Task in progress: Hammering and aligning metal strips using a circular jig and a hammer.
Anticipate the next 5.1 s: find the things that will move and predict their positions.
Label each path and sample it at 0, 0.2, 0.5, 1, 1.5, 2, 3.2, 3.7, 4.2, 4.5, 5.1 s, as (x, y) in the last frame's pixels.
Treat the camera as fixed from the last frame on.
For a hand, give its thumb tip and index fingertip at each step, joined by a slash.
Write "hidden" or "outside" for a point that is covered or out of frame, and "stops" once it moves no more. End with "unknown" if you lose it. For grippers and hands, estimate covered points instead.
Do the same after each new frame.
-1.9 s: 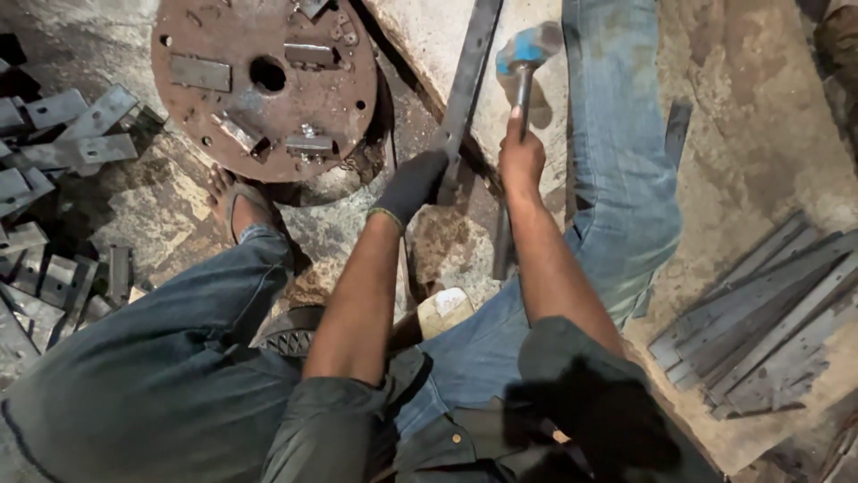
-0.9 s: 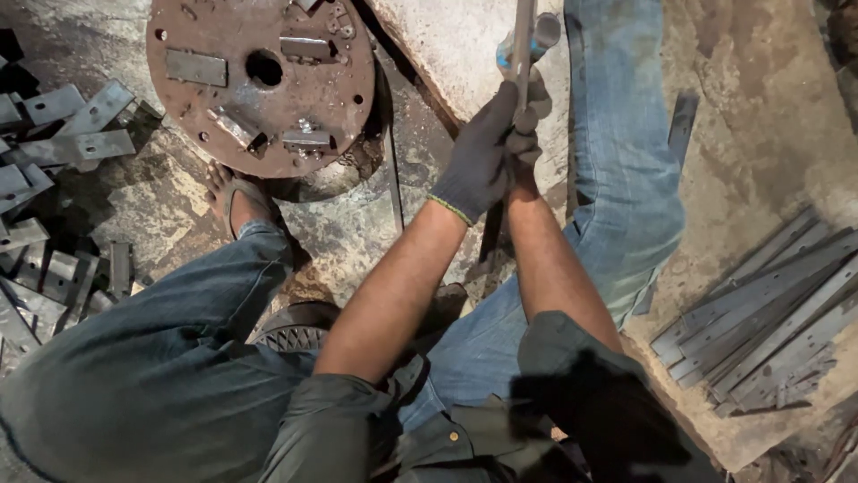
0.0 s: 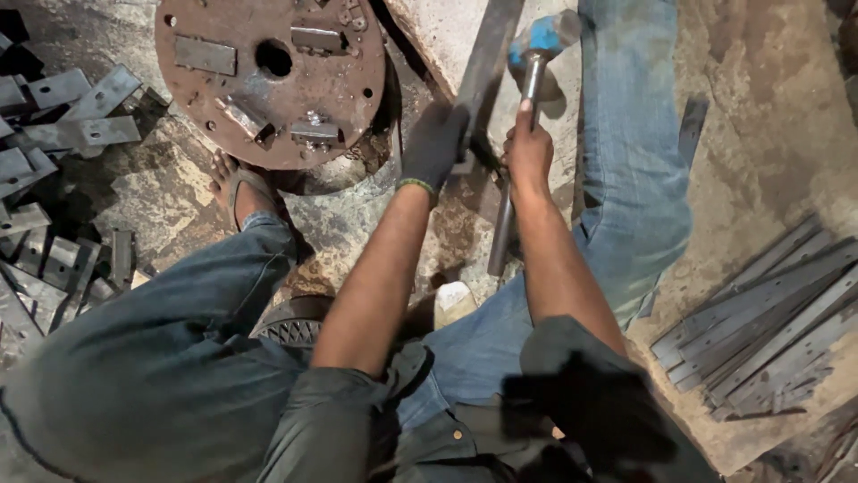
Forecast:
blue-headed hammer: (530, 94) (546, 80) (563, 74) (576, 73) (579, 66) (565, 74) (535, 62) (546, 75) (548, 89) (501, 91) (539, 71)
flat metal strip with holes: (485, 56) (477, 59) (485, 65) (487, 78) (486, 77) (481, 71) (479, 104) (474, 77) (472, 60) (469, 64) (473, 82)
left hand: (466, 105)/(467, 131) (452, 136)/(449, 139) (453, 144)/(449, 156) (456, 173)/(447, 193) (455, 184)/(447, 203) (456, 170)/(447, 193) (456, 229)/(439, 235) (459, 179)/(453, 196) (461, 123)/(457, 129) (465, 100)/(458, 118) (462, 181)/(447, 201)
right hand: (527, 103)/(511, 139) (543, 111)/(527, 129) (542, 91)/(528, 116) (547, 91)/(530, 122) (554, 82)/(536, 111) (549, 100)/(527, 124) (519, 85)/(514, 111) (526, 95)/(518, 125) (521, 105)/(509, 127) (496, 110)/(502, 129) (525, 94)/(511, 114)

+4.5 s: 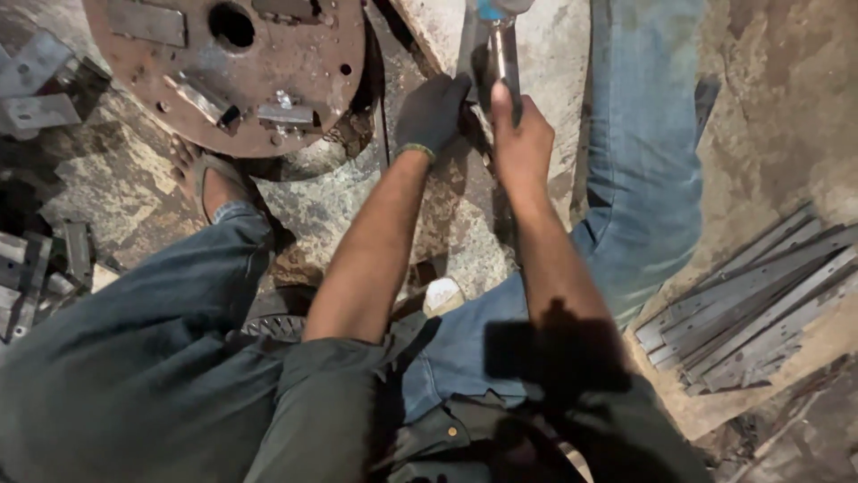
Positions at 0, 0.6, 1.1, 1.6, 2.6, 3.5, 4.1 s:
blue-headed hammer: (504, 64) (554, 50) (475, 11) hidden hidden (574, 141) (574, 141)
flat metal strip with holes: (472, 34) (475, 54) (458, 50) hidden hidden (481, 120) (551, 163)
thin straight metal bar: (385, 141) (385, 141) hidden hidden hidden (398, 234) (611, 373)
left hand: (466, 74)/(457, 93) (459, 163)/(442, 182) (417, 201)/(414, 202) (201, 252)/(200, 249) (156, 224)/(147, 232) (402, 194)/(389, 189) (486, 180)/(479, 169)
right hand: (500, 87)/(504, 108) (533, 72)/(515, 93) (484, 41)/(493, 61) (351, 60)/(345, 53) (372, 55)/(365, 59) (483, 140)/(480, 129) (529, 207)/(536, 189)

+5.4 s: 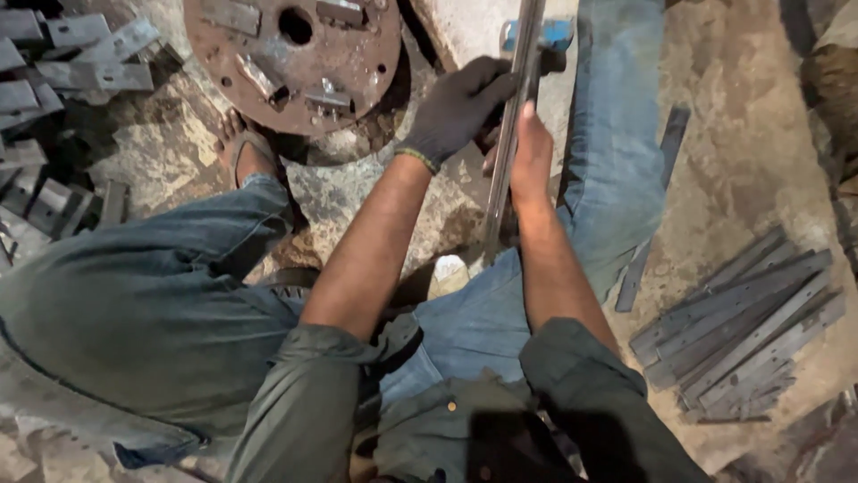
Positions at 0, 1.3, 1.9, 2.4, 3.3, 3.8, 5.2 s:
blue-headed hammer: (547, 56) (547, 56) (547, 56) (547, 56) (547, 56) (547, 56) (554, 76)
flat metal strip with holes: (517, 114) (515, 116) (512, 110) (505, 106) (482, 82) (480, 77) (482, 70)
thin straight metal bar: (508, 114) (507, 116) (503, 110) (496, 107) (419, 129) stops
left hand: (513, 80)/(508, 68) (514, 87)/(504, 89) (512, 88)/(500, 101) (504, 82)/(496, 98) (416, 159)/(403, 166) (461, 132)/(479, 148) (466, 139)/(465, 137)
right hand: (533, 107)/(500, 127) (531, 97)/(504, 112) (528, 89)/(502, 102) (499, 100)/(494, 93) (468, 93)/(493, 70) (498, 90)/(526, 67) (535, 109)/(533, 124)

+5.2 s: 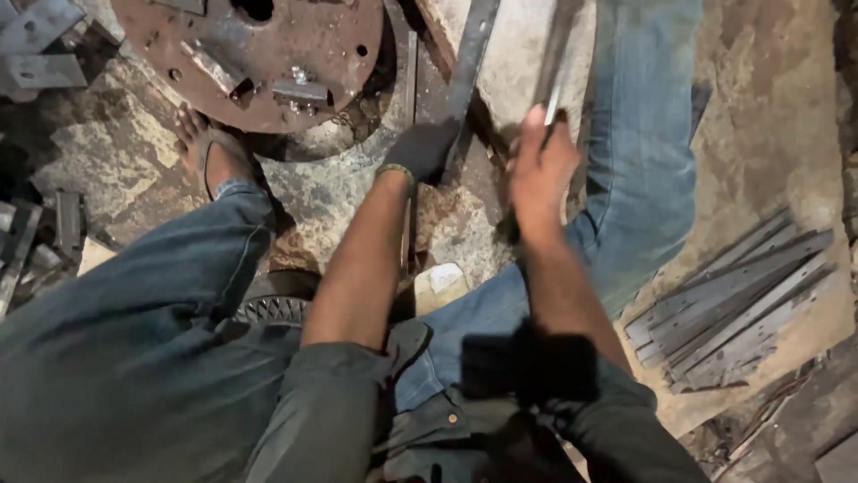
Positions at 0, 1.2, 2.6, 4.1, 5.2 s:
blue-headed hammer: (552, 74) (544, 61) (503, 49) (528, 67) (535, 41)
flat metal strip with holes: (471, 56) (470, 44) (467, 35) outside (478, 74)
left hand: (454, 132)/(453, 129) (460, 116)/(452, 130) (455, 85)/(442, 101) (498, 29)/(511, 75) (461, 197)/(441, 213)
right hand: (531, 109)/(527, 122) (517, 96)/(529, 106) (499, 93)/(507, 113) (524, 88)/(500, 120) (509, 77)/(521, 90)

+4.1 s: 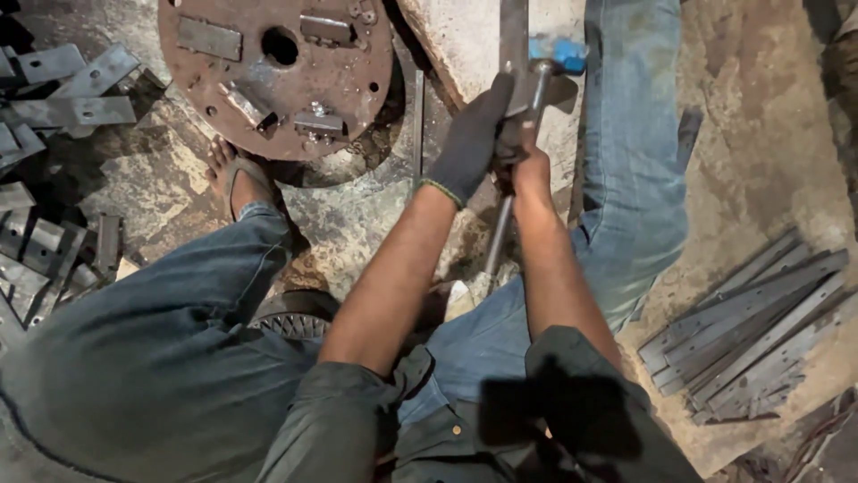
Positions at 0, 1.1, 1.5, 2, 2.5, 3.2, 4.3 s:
blue-headed hammer: (534, 107) (538, 87) (517, 96) (530, 96) (531, 99) (488, 96) (493, 93)
flat metal strip with holes: (513, 40) (486, 113) (484, 124) (495, 44) (484, 49) (467, 95) (469, 109)
left hand: (503, 79)/(516, 118) (473, 227)/(454, 242) (465, 234)/(458, 236) (480, 86)/(504, 123) (470, 84)/(509, 111) (464, 152)/(465, 158) (473, 193)/(456, 214)
right hand: (531, 124)/(509, 154) (515, 117)/(528, 128) (504, 127)/(518, 137) (506, 132)/(511, 145) (505, 136)/(507, 144) (485, 128)/(500, 137) (487, 133)/(503, 145)

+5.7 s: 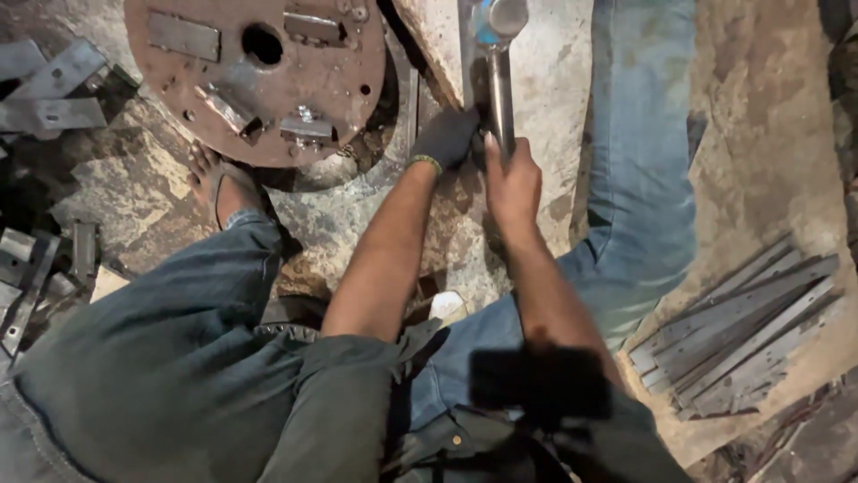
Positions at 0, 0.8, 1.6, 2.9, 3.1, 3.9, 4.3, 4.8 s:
blue-headed hammer: (499, 91) (519, 66) (534, 83) (530, 95) stops
flat metal strip with holes: (471, 47) (469, 94) (468, 89) (488, 80) (516, 59) (487, 114) (484, 111) (491, 111)
thin straight metal bar: (413, 121) (413, 121) (413, 121) (403, 164) (415, 185) (449, 106) (456, 111) (465, 119)
left hand: (475, 116)/(472, 130) (484, 227)/(468, 243) (480, 205)/(474, 215) (411, 197)/(398, 191) (416, 205)/(404, 198) (451, 91)/(446, 68) (455, 86)/(453, 68) (466, 91)/(464, 73)
right hand: (490, 137)/(505, 145) (496, 111)/(503, 120) (519, 121)/(542, 128) (484, 143)/(485, 136) (479, 171)/(485, 148) (479, 149)/(478, 132) (478, 146)/(477, 127) (484, 136)/(484, 120)

